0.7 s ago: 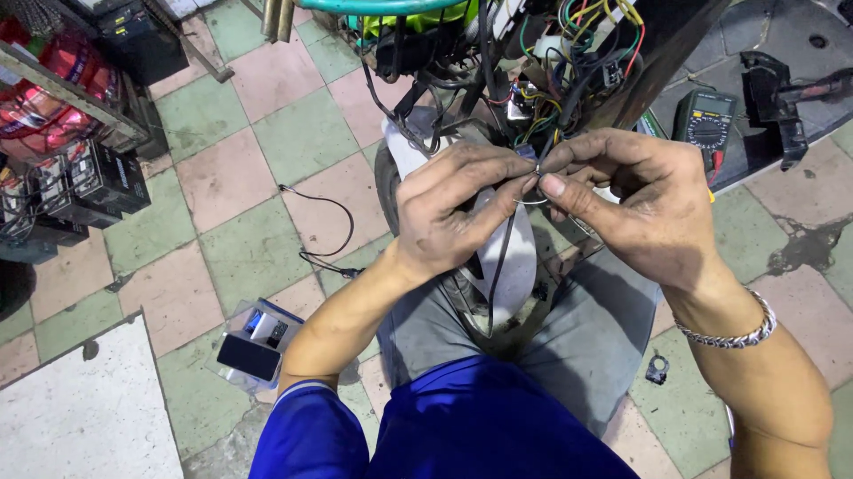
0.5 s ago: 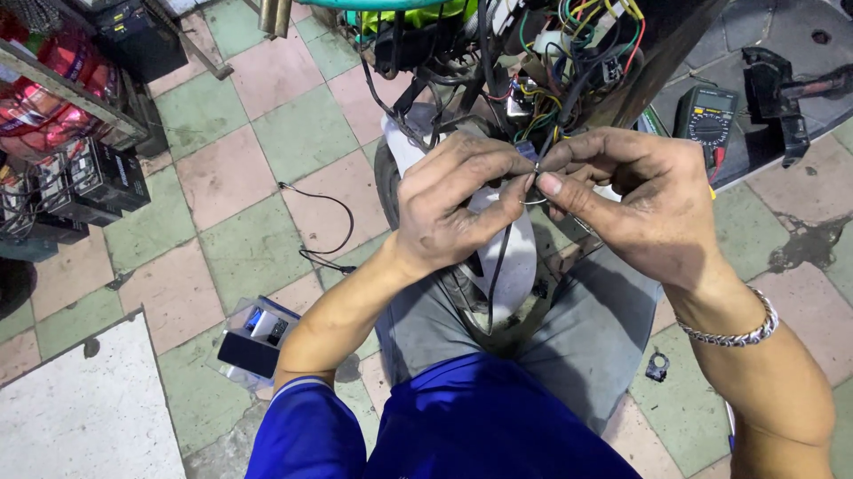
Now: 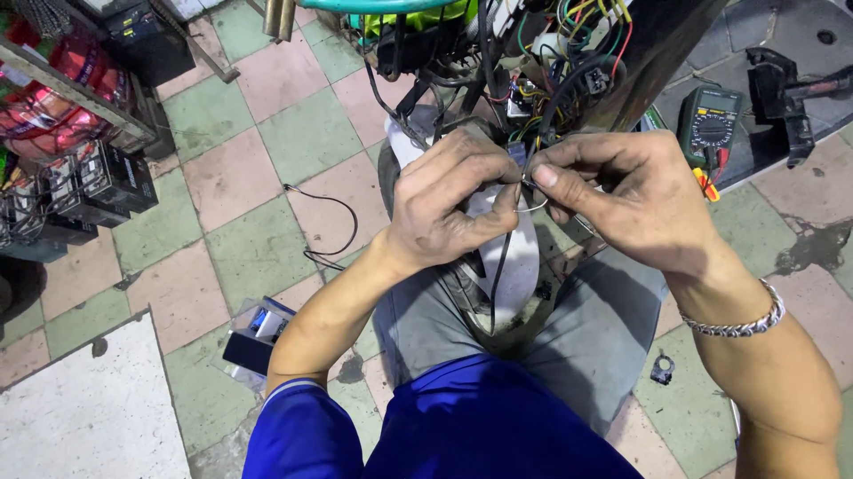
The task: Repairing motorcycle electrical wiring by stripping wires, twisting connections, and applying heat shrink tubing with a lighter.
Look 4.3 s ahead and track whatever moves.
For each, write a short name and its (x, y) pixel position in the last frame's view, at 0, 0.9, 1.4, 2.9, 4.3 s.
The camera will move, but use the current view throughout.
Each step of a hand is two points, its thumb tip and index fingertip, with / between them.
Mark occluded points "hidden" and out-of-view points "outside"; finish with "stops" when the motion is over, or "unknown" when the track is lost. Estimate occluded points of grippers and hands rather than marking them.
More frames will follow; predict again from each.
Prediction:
right hand: (535, 174)/(528, 172) (525, 171)/(533, 173) (532, 173)/(541, 163) stops

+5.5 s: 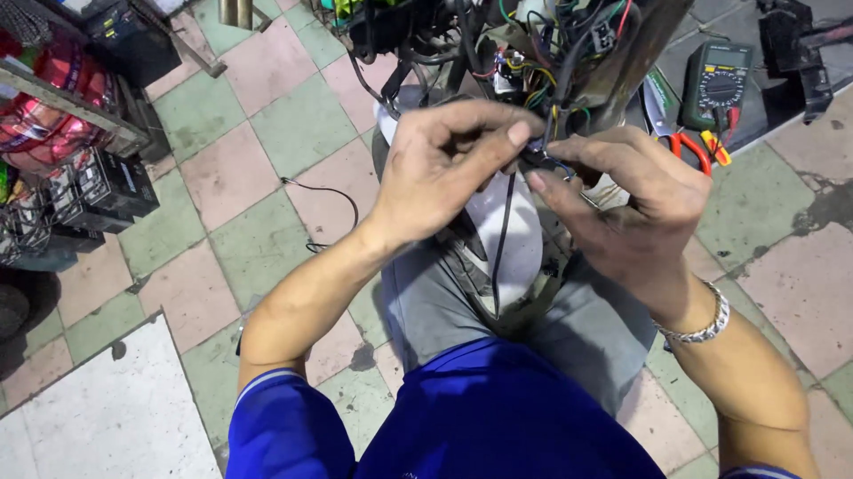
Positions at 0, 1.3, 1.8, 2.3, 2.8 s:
black cable with thin spliced wires: (528, 160) (578, 181) (573, 181) (567, 171) (550, 167)
left hand: (521, 134)/(533, 123) (584, 163)/(579, 152) (568, 169)/(559, 157) (558, 159)/(548, 152) (500, 193)/(498, 182)
right hand: (530, 170)/(560, 150) (593, 186)/(599, 173) (604, 187)/(608, 182) (602, 181)/(604, 169) (671, 106)/(676, 69)

